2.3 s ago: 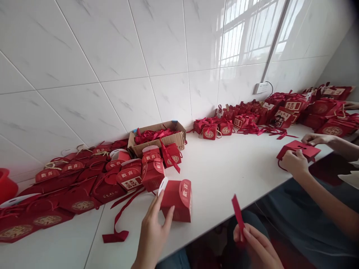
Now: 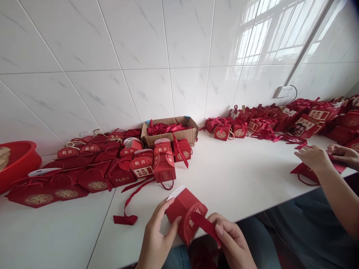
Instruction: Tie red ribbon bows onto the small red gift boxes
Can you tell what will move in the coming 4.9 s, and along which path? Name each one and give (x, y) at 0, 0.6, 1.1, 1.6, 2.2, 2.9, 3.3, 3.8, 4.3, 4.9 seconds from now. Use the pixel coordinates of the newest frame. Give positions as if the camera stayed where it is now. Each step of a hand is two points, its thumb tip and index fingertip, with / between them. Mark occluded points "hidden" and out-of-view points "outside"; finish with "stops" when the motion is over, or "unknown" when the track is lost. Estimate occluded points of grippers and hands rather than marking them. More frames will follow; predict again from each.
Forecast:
small red gift box with gold characters: (186, 214) (188, 216) (189, 215) (188, 216) (183, 220) (187, 223) (190, 219) (189, 218) (188, 217) (199, 212)
red satin ribbon: (206, 225) (204, 222) (198, 210) (222, 214) (178, 202) (175, 196) (174, 204) (203, 216) (202, 213) (206, 204)
left hand: (177, 216)/(174, 199) (178, 213)/(188, 203) (182, 194)/(188, 197) (171, 204)/(169, 195) (167, 200)/(168, 200) (173, 191)/(171, 199) (153, 195)/(150, 193) (176, 202)/(171, 215) (171, 207)/(163, 216) (178, 211)/(171, 222)
right hand: (216, 226)/(221, 249) (211, 221)/(213, 241) (201, 208)/(199, 201) (252, 207)/(241, 221) (181, 199)/(183, 217) (185, 195)/(183, 201) (216, 212)/(212, 213) (208, 218)/(212, 232) (212, 209)/(215, 220) (217, 199)/(219, 207)

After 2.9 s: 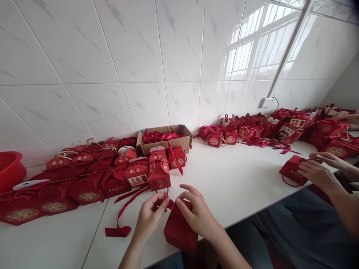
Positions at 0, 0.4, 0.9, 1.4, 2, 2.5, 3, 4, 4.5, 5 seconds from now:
small red gift box with gold characters: (181, 228) (184, 225) (184, 224) (183, 224) (193, 218) stops
red satin ribbon: (170, 203) (169, 212) (197, 221) (197, 219) (200, 209) (186, 213) (182, 206) (210, 190) (210, 178) (194, 161)
left hand: (168, 198)/(166, 205) (148, 203)/(146, 202) (171, 209)/(166, 222) (166, 215)/(158, 225) (173, 218)/(166, 230) (176, 236)/(181, 231) (151, 213)/(155, 203) (164, 173)/(167, 171) (179, 166)/(183, 173) (192, 168)/(185, 169)
right hand: (180, 200)/(177, 206) (209, 216)/(206, 218) (202, 222)/(207, 237) (205, 214)/(209, 225) (210, 203)/(213, 212) (215, 217)/(211, 226) (220, 204)/(213, 214) (219, 169)/(212, 165) (214, 162)/(204, 170) (202, 166)/(198, 166)

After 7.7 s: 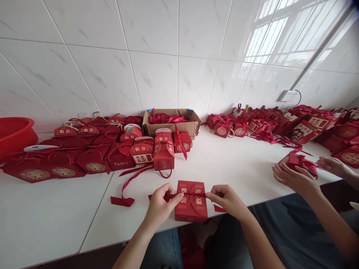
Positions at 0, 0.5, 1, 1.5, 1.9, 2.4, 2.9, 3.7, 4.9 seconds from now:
small red gift box with gold characters: (191, 201) (192, 202) (192, 204) (192, 212) (190, 210) (188, 211) (189, 208) stops
red satin ribbon: (191, 194) (191, 193) (192, 194) (195, 187) (191, 185) (186, 187) (190, 188) (192, 197) (189, 209)
left hand: (182, 192)/(169, 198) (184, 193)/(172, 199) (181, 195)/(172, 203) (197, 178)/(201, 183) (190, 188)/(189, 189) (186, 197)/(186, 200) (186, 193)/(189, 199) (186, 195)/(191, 196) (180, 191)/(191, 190)
right hand: (207, 193)/(217, 203) (197, 192)/(192, 197) (196, 190)/(194, 193) (193, 197)/(197, 209) (194, 192)/(195, 203) (194, 196)/(188, 192) (198, 193)/(194, 200) (202, 194)/(197, 180) (201, 204)/(186, 205)

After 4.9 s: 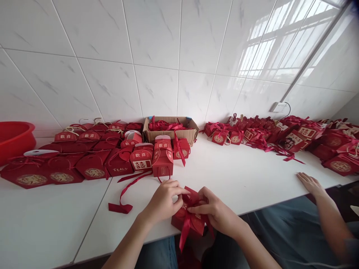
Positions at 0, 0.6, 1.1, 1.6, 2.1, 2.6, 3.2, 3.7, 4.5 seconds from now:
small red gift box with gold characters: (190, 213) (189, 213) (189, 214) (189, 213) (192, 215) (192, 216) (193, 213) (193, 212) (217, 141)
red satin ribbon: (188, 214) (187, 214) (187, 215) (188, 213) (193, 212) (196, 208) (196, 203) (195, 201) (218, 133)
left hand: (180, 196)/(190, 196) (184, 201)/(186, 202) (188, 206)/(187, 207) (188, 197)/(182, 201) (196, 201)/(184, 204) (197, 199)/(183, 206) (196, 201)/(181, 202) (195, 201)/(179, 203) (160, 196)/(154, 178)
right hand: (199, 209)/(185, 211) (201, 208)/(186, 212) (200, 209)/(186, 215) (201, 209)/(186, 213) (206, 198)/(208, 201) (206, 194)/(213, 199) (209, 190)/(218, 194) (210, 188)/(222, 200) (209, 186)/(216, 173)

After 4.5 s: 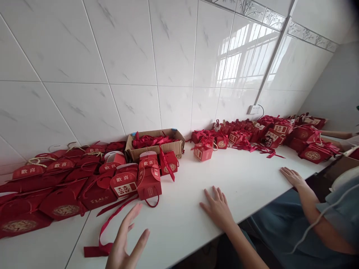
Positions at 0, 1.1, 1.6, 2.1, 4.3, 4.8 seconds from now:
red satin ribbon: (103, 230) hidden (199, 241) (244, 238) hidden hidden

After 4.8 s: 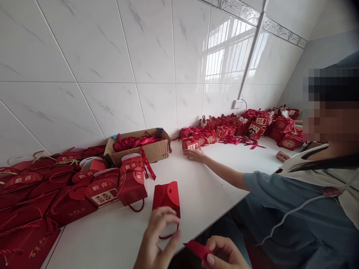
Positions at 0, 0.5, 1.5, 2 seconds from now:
red satin ribbon: hidden (203, 236) (181, 230) (182, 238)
small red gift box with cord handle: (167, 200) (167, 203) (170, 230) (169, 227)
left hand: (178, 227)/(177, 224) (164, 198)/(157, 187) (165, 223)/(173, 218) (164, 220)/(168, 229)

